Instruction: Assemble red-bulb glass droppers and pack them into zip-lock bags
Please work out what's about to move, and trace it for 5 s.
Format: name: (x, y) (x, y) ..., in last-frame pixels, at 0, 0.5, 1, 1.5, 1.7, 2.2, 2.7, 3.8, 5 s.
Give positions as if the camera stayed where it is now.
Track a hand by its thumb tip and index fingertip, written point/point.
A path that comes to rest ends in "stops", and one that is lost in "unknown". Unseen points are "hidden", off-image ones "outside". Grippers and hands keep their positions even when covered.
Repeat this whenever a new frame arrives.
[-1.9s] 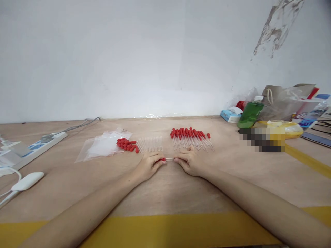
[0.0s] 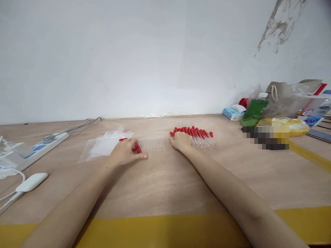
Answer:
pile of red rubber bulbs: (130, 145) (130, 145) (130, 145) (130, 145) (130, 145) (130, 145) (130, 145) (130, 143) (142, 142)
red rubber bulb: hidden (137, 148) (155, 150) (164, 157) (163, 157) (164, 161) (164, 158) (172, 133) (172, 133)
clear glass dropper tube: hidden (163, 144) (171, 135) (176, 155) (176, 157) (177, 161) (176, 159) hidden hidden
clear glass dropper tube: hidden hidden hidden hidden hidden hidden hidden (168, 142) (190, 142)
left hand: (146, 155)/(137, 148) (141, 151)/(139, 151) (153, 152)/(158, 149) (168, 158)/(166, 158) (168, 159)/(167, 160) (170, 162)/(170, 163) (168, 161)/(168, 157) (134, 139)/(134, 138) (154, 138)/(155, 137)
right hand: (171, 137)/(175, 138) (162, 143)/(167, 142) (172, 138)/(170, 137) (181, 158)/(180, 158) (180, 159)/(180, 160) (179, 160)/(178, 163) (179, 161)/(177, 162) (165, 140)/(169, 143) (193, 145)/(193, 147)

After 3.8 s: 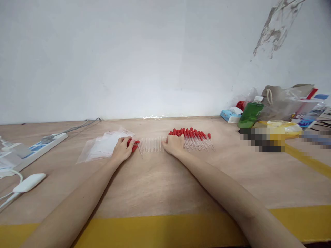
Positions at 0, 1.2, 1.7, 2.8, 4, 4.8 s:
pile of red rubber bulbs: (129, 144) (141, 143) (144, 140) (142, 144) stops
red rubber bulb: hidden hidden (143, 130) (163, 157) (165, 165) (209, 137)
clear glass dropper tube: (167, 143) (188, 143) (184, 147) (174, 159) (175, 164) (217, 138)
left hand: (134, 140)/(133, 139) (152, 139)/(154, 138) (148, 132)/(147, 130) (167, 160)/(168, 161) (169, 166)/(173, 166) (153, 156)/(149, 155)
right hand: (164, 141)/(168, 144) (191, 146)/(192, 148) (189, 149)/(187, 149) (178, 162)/(179, 165) (176, 162)/(179, 170) (213, 137)/(212, 138)

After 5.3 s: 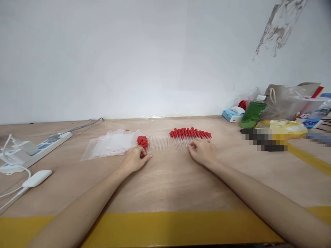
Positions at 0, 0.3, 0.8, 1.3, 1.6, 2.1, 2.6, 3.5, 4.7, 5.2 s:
red rubber bulb: hidden hidden (141, 145) (144, 149) (155, 150) (162, 157) (164, 161) (164, 161) (193, 131) hidden
clear glass dropper tube: hidden hidden (150, 150) (165, 159) (176, 158) (174, 158) (175, 161) (176, 161) (196, 140) hidden
left hand: (151, 155)/(145, 157) (147, 157)/(145, 161) (144, 145)/(142, 146) (142, 146)/(143, 145) (152, 151)/(156, 150) (164, 157)/(164, 158) (167, 163)/(169, 164) (169, 166)/(169, 158) (147, 147)/(148, 143) (146, 147)/(148, 146)
right hand: (191, 145)/(191, 148) (185, 151)/(185, 154) (149, 152)/(157, 155) (169, 166)/(174, 166) (176, 163)/(181, 160) (177, 158)/(179, 160) (176, 161)/(178, 164) (177, 161)/(179, 166) (190, 138)/(192, 142) (170, 141)/(171, 142)

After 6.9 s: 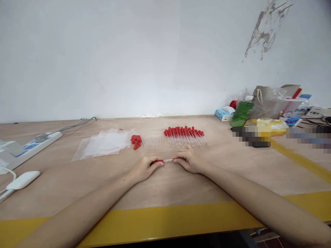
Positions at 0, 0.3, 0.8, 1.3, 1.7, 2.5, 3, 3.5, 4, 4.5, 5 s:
red rubber bulb: (160, 161) (160, 161) (160, 162) (162, 150) (187, 129) hidden hidden hidden hidden hidden hidden
clear glass dropper tube: (171, 160) (171, 159) (171, 162) (174, 153) (195, 133) hidden hidden hidden hidden hidden hidden
red rubber bulb: hidden hidden hidden hidden hidden (138, 145) (148, 147) (158, 155) (158, 154) (159, 159) (160, 162)
clear glass dropper tube: hidden hidden hidden hidden hidden (160, 141) (161, 138) (169, 154) (169, 156) (170, 158) (170, 161)
left hand: (163, 162)/(165, 163) (164, 163)/(164, 164) (165, 164)/(165, 166) (155, 154)/(157, 153) (145, 150)/(147, 147) (139, 146)/(140, 145) (147, 148)/(150, 146) (161, 157)/(160, 156) (161, 156)/(160, 155) (162, 160)/(163, 160) (163, 164)/(165, 163)
right hand: (175, 160)/(173, 162) (174, 158)/(174, 161) (171, 160)/(173, 167) (176, 154)/(174, 156) (185, 132)/(188, 137) (159, 139)/(163, 139) (160, 139)/(162, 138) (175, 157)/(171, 156) (174, 159)/(171, 159) (174, 159)/(171, 160) (171, 160)/(171, 166)

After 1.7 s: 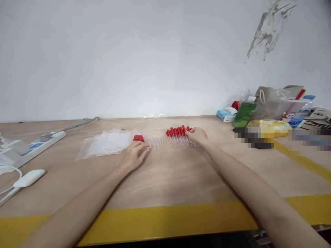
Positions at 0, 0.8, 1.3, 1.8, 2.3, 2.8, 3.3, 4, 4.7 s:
red rubber bulb: hidden (140, 145) (150, 147) (160, 155) (160, 154) (161, 159) (163, 162) (171, 134) hidden
clear glass dropper tube: hidden (162, 141) (163, 138) (171, 154) (172, 156) (173, 158) (173, 161) (180, 139) hidden
left hand: (148, 150)/(150, 147) (142, 146)/(142, 145) (149, 148)/(152, 146) (164, 157)/(163, 156) (163, 156)/(163, 155) (164, 160)/(166, 160) (166, 164)/(167, 163) (142, 145)/(141, 142) (141, 141)/(144, 139)
right hand: (187, 132)/(190, 138) (161, 139)/(165, 139) (162, 139)/(164, 138) (178, 157)/(173, 156) (176, 159)/(173, 159) (176, 160)/(173, 160) (173, 160)/(174, 166) (176, 139)/(177, 144) (163, 140)/(166, 143)

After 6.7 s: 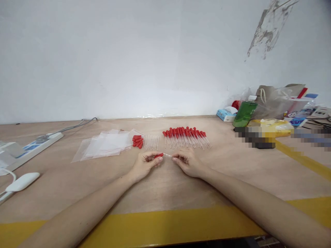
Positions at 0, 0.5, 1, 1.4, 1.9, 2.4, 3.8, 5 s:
red rubber bulb: (159, 155) (161, 162) (161, 165) (170, 137) (168, 135) hidden hidden hidden
clear glass dropper tube: (171, 156) (172, 160) (172, 164) (177, 148) (175, 140) hidden hidden hidden
red rubber bulb: hidden hidden hidden hidden hidden (138, 143) (157, 158) (168, 142)
clear glass dropper tube: hidden hidden hidden hidden hidden (159, 143) (169, 158) (176, 156)
left hand: (162, 159)/(163, 155) (163, 163)/(165, 163) (165, 166)/(167, 166) (144, 145)/(143, 140) (139, 144)/(140, 144) (140, 144)/(139, 146) (160, 159)/(162, 160) (142, 143)/(142, 140)
right hand: (174, 159)/(171, 160) (176, 160)/(172, 163) (173, 163)/(172, 170) (177, 147)/(178, 153) (165, 137)/(171, 138) (159, 141)/(161, 139) (174, 159)/(169, 159) (173, 153)/(175, 159)

